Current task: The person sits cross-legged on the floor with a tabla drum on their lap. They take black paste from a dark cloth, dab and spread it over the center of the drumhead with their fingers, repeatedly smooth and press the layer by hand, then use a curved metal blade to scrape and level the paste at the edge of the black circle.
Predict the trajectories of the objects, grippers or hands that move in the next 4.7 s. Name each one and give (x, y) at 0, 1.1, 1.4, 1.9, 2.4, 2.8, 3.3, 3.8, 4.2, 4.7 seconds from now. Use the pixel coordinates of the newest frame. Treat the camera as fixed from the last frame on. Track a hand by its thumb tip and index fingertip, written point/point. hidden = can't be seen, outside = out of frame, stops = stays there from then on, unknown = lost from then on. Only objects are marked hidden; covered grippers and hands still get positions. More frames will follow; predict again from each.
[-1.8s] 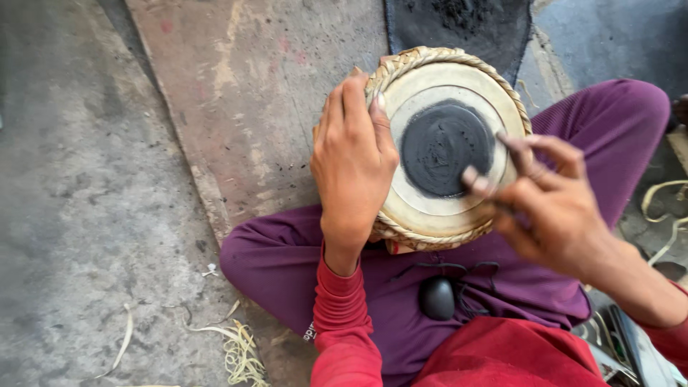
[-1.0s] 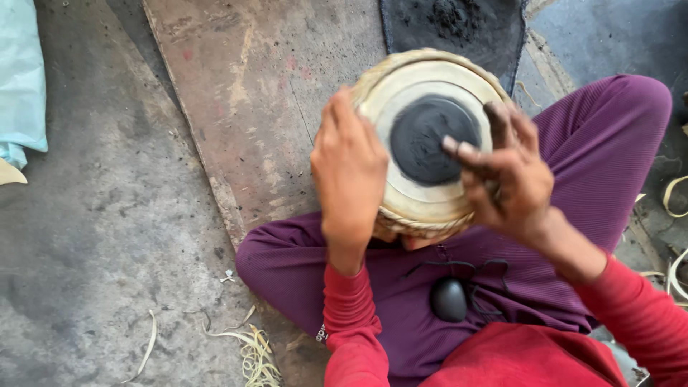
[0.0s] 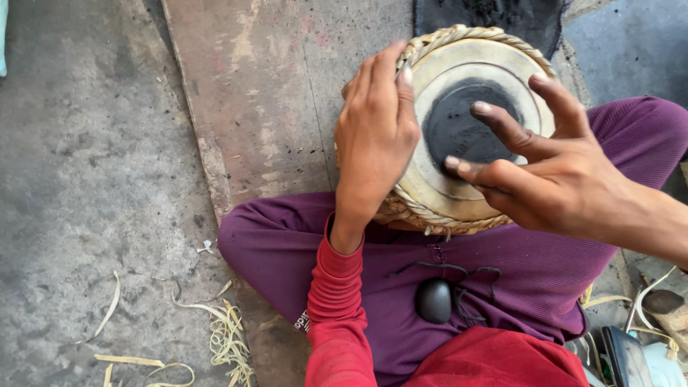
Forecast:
left hand: (400, 79)/(396, 44) (408, 92)/(406, 49) (410, 90)/(406, 46) (404, 97)/(400, 54) (405, 98)/(399, 55) (402, 98)/(399, 56) (400, 102)/(399, 63) (395, 98)/(389, 61) stops
right hand: (495, 173)/(466, 167) (510, 147)/(489, 122) (499, 192)/(490, 176) (511, 168)/(500, 142) (472, 161)/(448, 139) (500, 186)/(496, 166) (497, 150)/(485, 123) (474, 184)/(452, 163) (496, 179)/(488, 156) (475, 143)/(461, 119)

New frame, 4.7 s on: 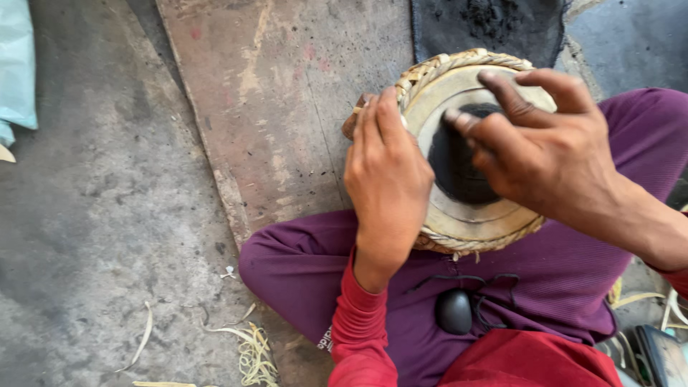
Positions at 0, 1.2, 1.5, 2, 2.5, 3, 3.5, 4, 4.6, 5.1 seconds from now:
tabla drum: (477, 152) (464, 147) (467, 149) (467, 149) (463, 149) (468, 148) (469, 149) (469, 149) (464, 138) (438, 130)
left hand: (402, 124)/(389, 85) (403, 100)/(394, 64) (399, 101)/(392, 67) (404, 101)/(398, 64) (408, 105)/(397, 66) (403, 105)/(392, 65) (407, 105)/(396, 67) (408, 102)/(399, 60) (381, 118)/(358, 102) (329, 168)/(335, 150)
right hand: (482, 158)/(465, 137) (483, 165)/(455, 149) (492, 169)/(472, 153) (504, 164)/(483, 149) (475, 165)/(455, 149) (490, 195)/(465, 192) (509, 161)/(496, 145) (469, 177)/(445, 158) (534, 130)/(566, 92) (582, 109)/(597, 48)

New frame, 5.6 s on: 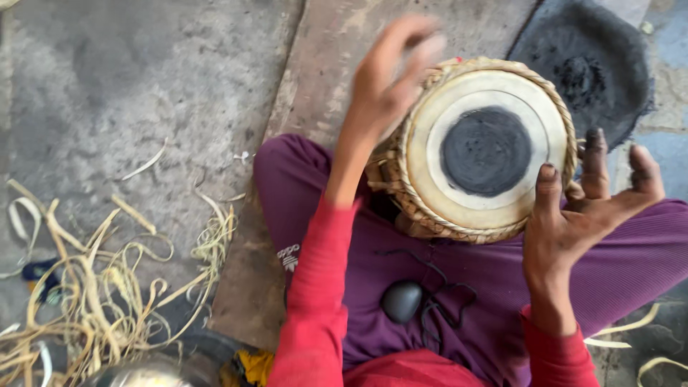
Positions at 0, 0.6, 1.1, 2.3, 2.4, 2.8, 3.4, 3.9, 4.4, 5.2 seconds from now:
left hand: (432, 59)/(432, 40) (504, 55)/(485, 71) (502, 60)/(497, 70) (498, 62)/(490, 73) (497, 63)/(480, 74) (490, 64)/(490, 70) (489, 63)/(489, 69) (480, 68)/(476, 77) (434, 65)/(403, 61) (433, 94)/(441, 72)
right hand: (554, 171)/(634, 161) (478, 199)/(465, 171) (505, 178)/(501, 155) (523, 169)/(522, 151) (510, 186)/(511, 172) (510, 170)/(506, 146) (504, 172)/(507, 146) (520, 163)/(536, 143) (547, 146)/(535, 116) (525, 173)/(526, 147)

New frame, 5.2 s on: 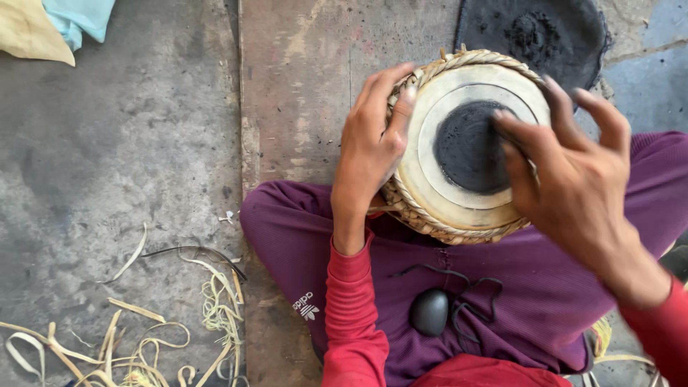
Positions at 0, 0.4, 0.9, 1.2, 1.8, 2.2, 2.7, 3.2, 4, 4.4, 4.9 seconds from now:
curved metal blade: (199, 248) (199, 248) (186, 275) (236, 301) outside (687, 258) (676, 270) outside (640, 251) (635, 254) (530, 148)
left hand: (395, 101)/(395, 76) (229, 219)/(195, 243) (199, 279)/(178, 277) (234, 278)/(226, 254) (520, 273)/(506, 274) (535, 282)/(527, 284) (536, 273)/(524, 275) (537, 260)/(539, 254) (455, 249)/(453, 244) (398, 234)/(401, 220) (400, 167)/(417, 130)
right hand: (512, 151)/(505, 126) (552, 238)/(566, 155) (534, 248)/(581, 160) (513, 240)/(563, 179) (582, 254)/(560, 214) (580, 273)/(620, 216) (601, 265)/(634, 247) (634, 252)/(622, 238) (644, 98)/(641, 93) (581, 31)/(564, 20) (580, 137)/(578, 123)

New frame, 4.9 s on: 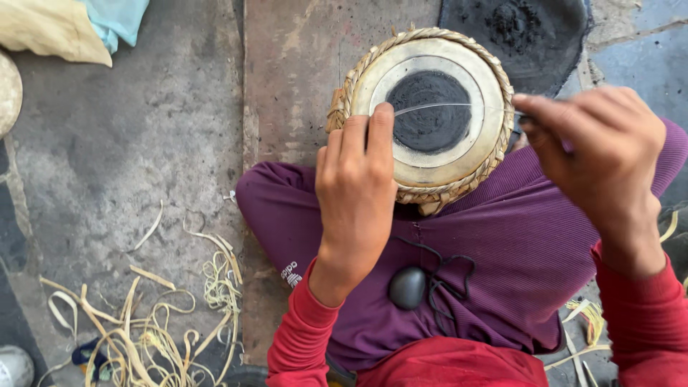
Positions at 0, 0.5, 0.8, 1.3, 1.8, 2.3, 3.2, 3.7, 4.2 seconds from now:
curved metal blade: (441, 104) (441, 65) (437, 104) (419, 75) (426, 131) (427, 108) (550, 133) (569, 126) (569, 149)
left hand: (368, 142)/(378, 107) (367, 108)/(381, 81) (363, 153)/(374, 123) (356, 158)/(360, 114) (375, 199)/(383, 147) (379, 196)/(381, 140) (484, 222)/(471, 187) (510, 234)/(509, 217) (522, 249)/(523, 233)
right hand: (534, 111)/(530, 98) (514, 108)/(507, 81) (510, 136)/(491, 118) (494, 99)/(460, 84) (508, 124)/(470, 114) (506, 115)/(476, 103) (508, 206)/(499, 194) (540, 163)/(537, 167) (616, 109)/(602, 121)

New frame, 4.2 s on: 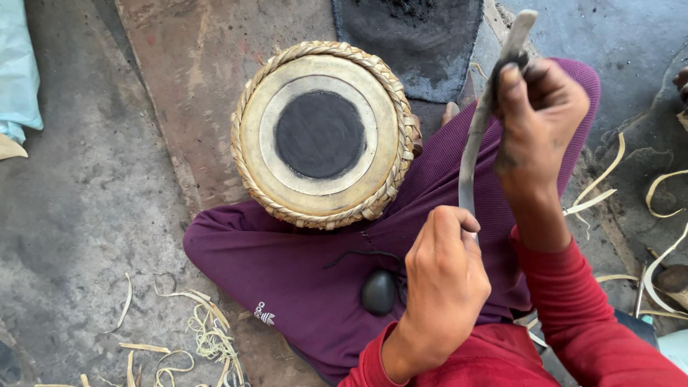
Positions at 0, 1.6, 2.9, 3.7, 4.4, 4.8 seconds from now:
curved metal blade: (480, 118) (263, 220) (201, 122) stops
dark cloth with black paste: (410, 27) hidden outside stops
left hand: (466, 229)/(461, 216) (306, 297)/(287, 291) (279, 90)/(274, 62) (288, 81)/(284, 42) (272, 89)/(266, 51) (280, 75)/(263, 42)

